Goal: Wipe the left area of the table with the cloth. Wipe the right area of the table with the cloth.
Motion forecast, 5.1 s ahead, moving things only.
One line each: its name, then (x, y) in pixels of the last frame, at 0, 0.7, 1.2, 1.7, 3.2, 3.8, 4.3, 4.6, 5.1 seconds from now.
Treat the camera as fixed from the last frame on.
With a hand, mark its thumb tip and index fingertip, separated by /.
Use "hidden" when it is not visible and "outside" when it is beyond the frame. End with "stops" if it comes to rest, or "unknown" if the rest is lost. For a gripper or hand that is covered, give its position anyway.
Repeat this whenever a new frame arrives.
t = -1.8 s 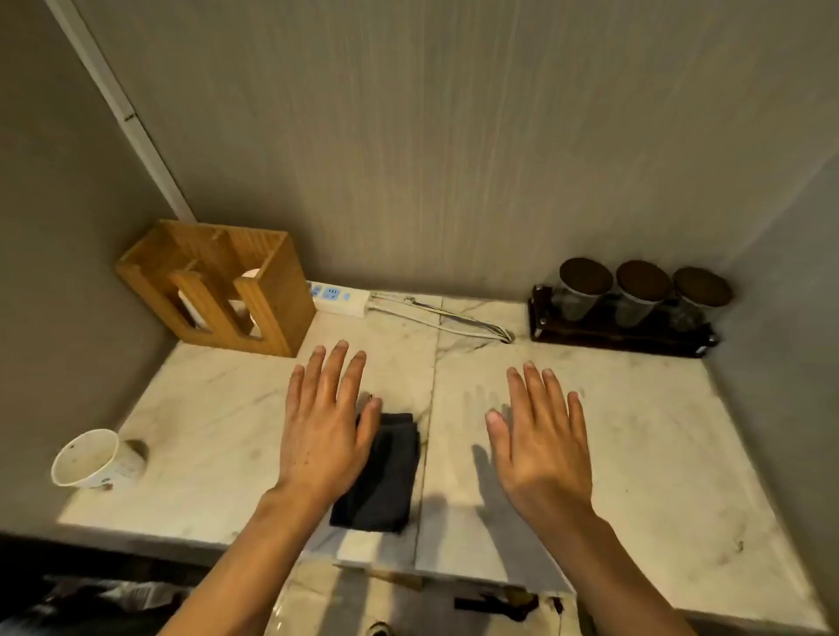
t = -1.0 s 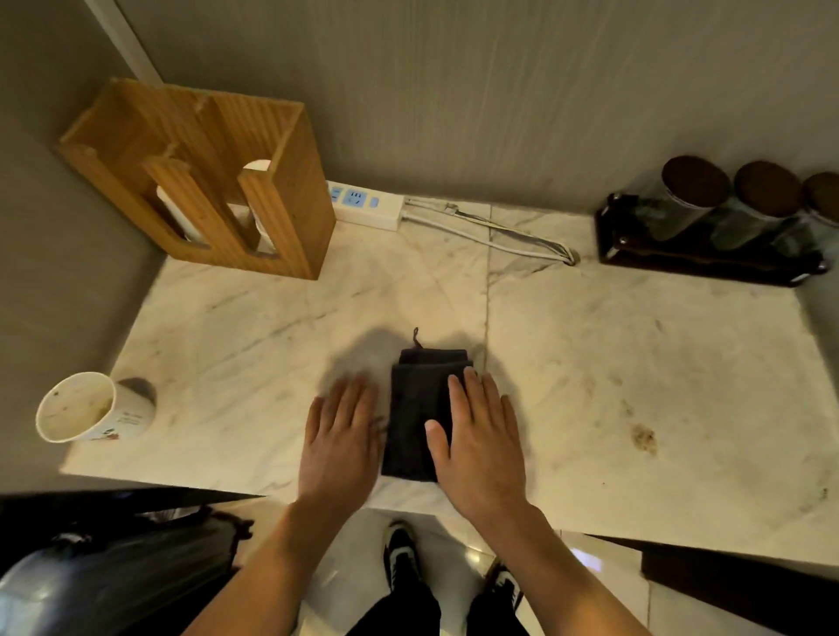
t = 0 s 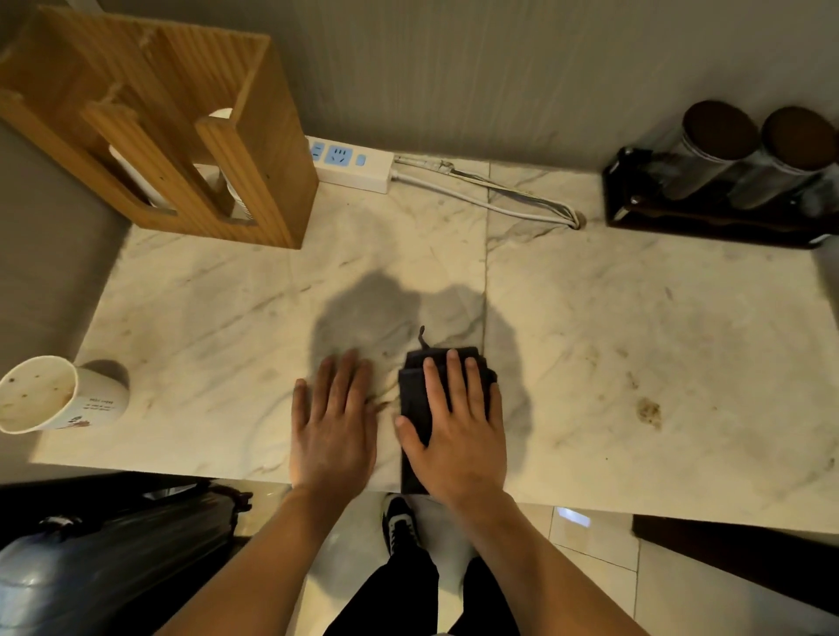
dark folded cloth: (443, 420) (501, 443) (508, 390) (513, 339) (558, 316) (563, 386) (565, 442) (582, 447) (593, 408)
left hand: (367, 406)/(359, 364) (430, 426)/(414, 387) (454, 411)/(437, 374) (476, 398)/(456, 356) (474, 400)/(456, 360) (476, 402)/(457, 358) (476, 400)/(458, 358) (494, 390)/(477, 349) (514, 380)/(490, 344)
right hand: (400, 416)/(434, 361) (475, 457)/(473, 399) (482, 398)/(483, 344) (489, 339)/(494, 293) (541, 293)/(577, 270) (547, 366)/(583, 338) (542, 431)/(566, 388) (563, 457)/(565, 400) (580, 415)/(573, 362)

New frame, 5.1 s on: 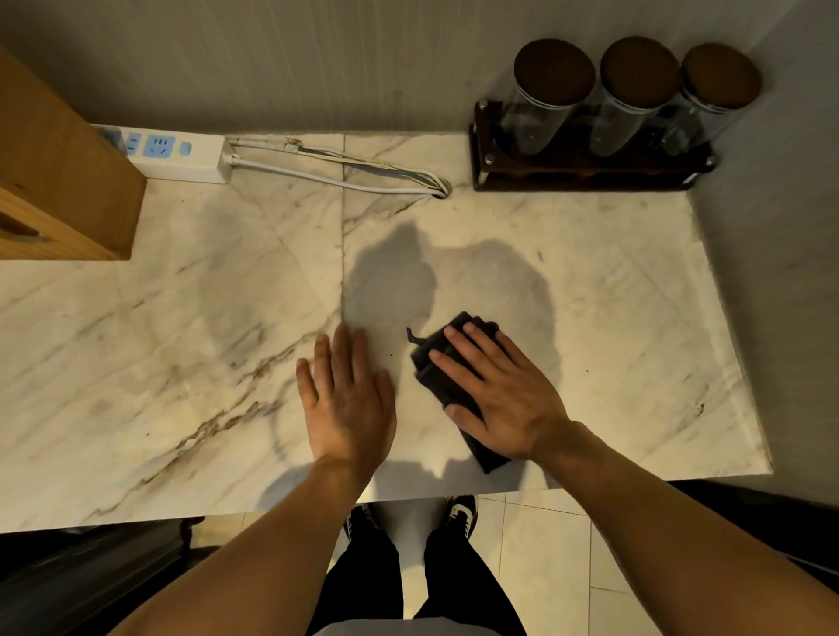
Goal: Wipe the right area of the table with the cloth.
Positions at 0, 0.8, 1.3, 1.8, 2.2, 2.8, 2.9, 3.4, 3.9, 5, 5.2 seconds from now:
dark folded cloth: (472, 387) (471, 295) (486, 249) (505, 265) (509, 300) (509, 363) (509, 378) (522, 423) (558, 421) (542, 282) (547, 261)
left hand: (376, 372)/(351, 337) (380, 374)/(350, 336) (381, 375)/(353, 336) (381, 377)/(352, 339) (380, 378)/(351, 338) (379, 372)/(355, 331) (379, 372)/(355, 332) (379, 375)/(357, 335) (448, 381)/(424, 333) stops
right hand: (448, 399)/(438, 344) (447, 294)/(448, 247) (459, 236)/(477, 200) (485, 245)/(521, 220) (490, 280)/(528, 256) (488, 344)/(526, 316) (487, 358)/(525, 329) (489, 410)/(515, 363) (535, 432)/(528, 374) (517, 282)/(521, 234) (521, 254)/(530, 212)

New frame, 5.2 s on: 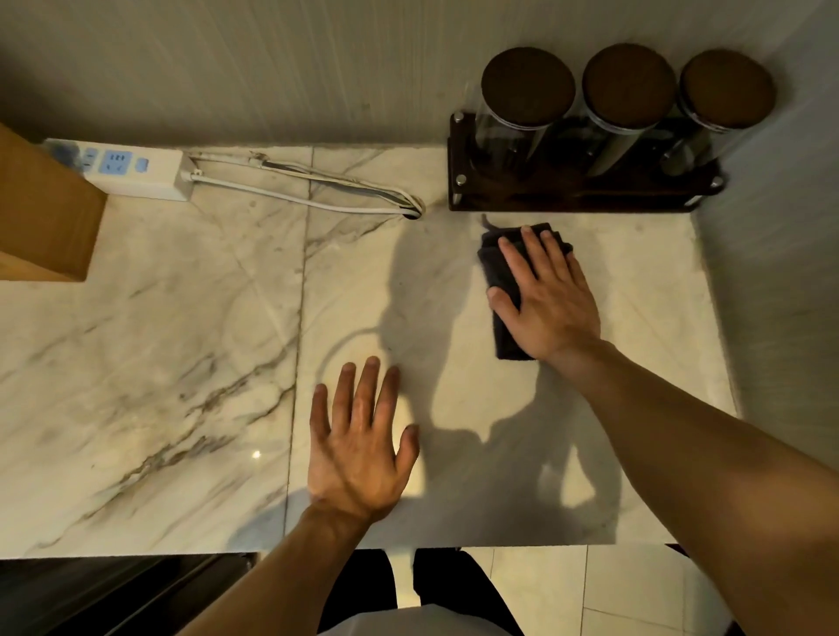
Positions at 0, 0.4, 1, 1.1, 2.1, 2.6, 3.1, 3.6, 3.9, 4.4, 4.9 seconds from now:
dark folded cloth: (524, 291) (546, 274) (558, 306) (558, 324) (580, 484) (615, 465) (619, 361) (625, 288) (636, 274) (651, 294) (665, 392)
left hand: (409, 427)/(386, 372) (408, 426)/(386, 371) (407, 427)/(385, 372) (407, 427)/(384, 372) (407, 428)/(389, 374) (478, 421)/(454, 368) stops
right hand: (496, 283)/(509, 235) (520, 255)/(550, 219) (537, 287)/(580, 259) (535, 303)/(580, 275) (548, 464)/(586, 416) (581, 463)/(584, 401) (591, 361)/(594, 307) (597, 276)/(615, 233) (612, 253)/(639, 218) (646, 276)/(685, 251) (665, 373)/(706, 346)

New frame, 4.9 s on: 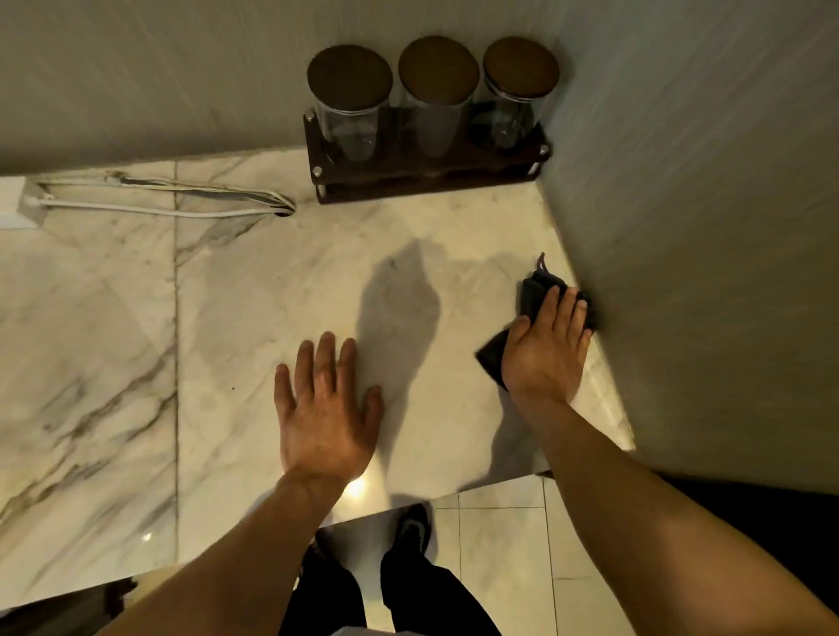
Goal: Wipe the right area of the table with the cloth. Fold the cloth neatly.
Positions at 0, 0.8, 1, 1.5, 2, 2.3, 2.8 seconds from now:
dark folded cloth: (536, 337) (568, 440) (572, 466) (527, 553) (303, 600) (203, 591) (86, 504)
left hand: (372, 388)/(343, 346) (356, 389)/(339, 348) (330, 413)/(318, 379) (301, 463)/(308, 429) (220, 521)/(254, 514) (124, 541)/(161, 519) (8, 542)/(33, 518)
right hand: (531, 319)/(561, 290) (572, 426)/(596, 394) (579, 455)/(599, 421) (522, 516)/(503, 506) (324, 552)/(297, 550) (241, 497)/(168, 547) (158, 469)/(134, 443)

